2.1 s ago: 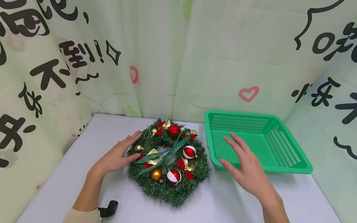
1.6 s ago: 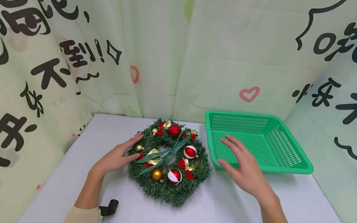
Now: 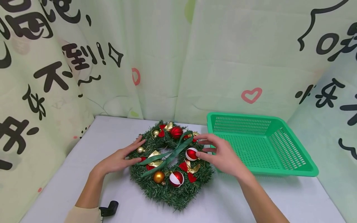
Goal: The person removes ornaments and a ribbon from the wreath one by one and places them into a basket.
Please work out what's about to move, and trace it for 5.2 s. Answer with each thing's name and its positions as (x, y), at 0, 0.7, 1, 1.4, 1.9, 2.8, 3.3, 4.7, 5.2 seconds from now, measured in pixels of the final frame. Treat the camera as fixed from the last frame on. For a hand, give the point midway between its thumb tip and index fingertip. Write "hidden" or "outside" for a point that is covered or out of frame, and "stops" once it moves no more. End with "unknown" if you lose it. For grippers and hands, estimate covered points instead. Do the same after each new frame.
red and white ball ornament: (192, 154) (192, 154) (192, 154) (192, 154) (192, 154) (191, 154) (191, 154) (196, 147) (201, 145)
right hand: (199, 145) (196, 150) (196, 150) (195, 151) (194, 152) (191, 154) (191, 153) (198, 147) (202, 144)

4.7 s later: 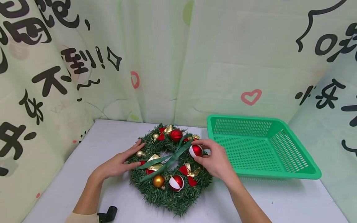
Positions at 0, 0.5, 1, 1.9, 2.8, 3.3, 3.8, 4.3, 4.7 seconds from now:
red and white ball ornament: (196, 151) (201, 148) (210, 144) (223, 141) (226, 143) (226, 145) (226, 148) (226, 149) (223, 160)
right hand: (198, 150) (202, 147) (211, 144) (223, 139) (227, 141) (227, 143) (226, 146) stops

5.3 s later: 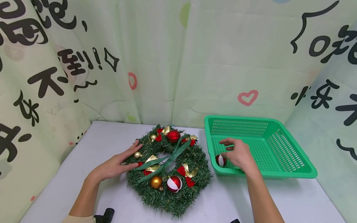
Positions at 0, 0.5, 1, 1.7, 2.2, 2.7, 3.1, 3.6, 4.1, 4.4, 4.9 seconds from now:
right hand: (224, 148) (224, 147) (224, 143) (221, 140) (207, 147) (196, 156) (190, 160) (185, 166) (181, 172) (180, 174) (178, 178)

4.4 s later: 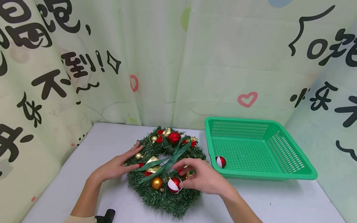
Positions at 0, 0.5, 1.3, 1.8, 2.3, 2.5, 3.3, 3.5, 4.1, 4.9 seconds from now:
right hand: (181, 175) (179, 179) (178, 182) (177, 183) (176, 185) (176, 185) (176, 185) (176, 184) (176, 183) (177, 180)

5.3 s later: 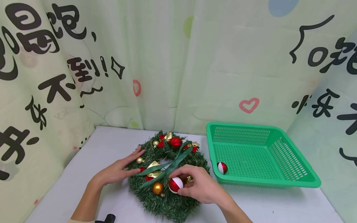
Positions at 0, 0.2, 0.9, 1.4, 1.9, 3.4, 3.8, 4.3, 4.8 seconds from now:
red and white ball ornament: (176, 185) (176, 184) (177, 179) (181, 174) (185, 171) (198, 158) (203, 155) (212, 150) (218, 148)
right hand: (179, 183) (179, 182) (181, 177) (184, 173) (188, 169) (201, 157) (206, 154) (215, 148) (221, 145)

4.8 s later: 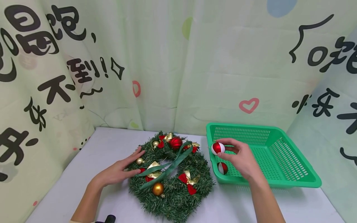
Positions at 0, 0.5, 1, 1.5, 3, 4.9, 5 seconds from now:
red and white ball ornament: (218, 149) (221, 150) (223, 152) (224, 156) stops
right hand: (221, 145) (223, 147) (225, 149) (226, 150) (225, 147) (215, 148) (214, 149)

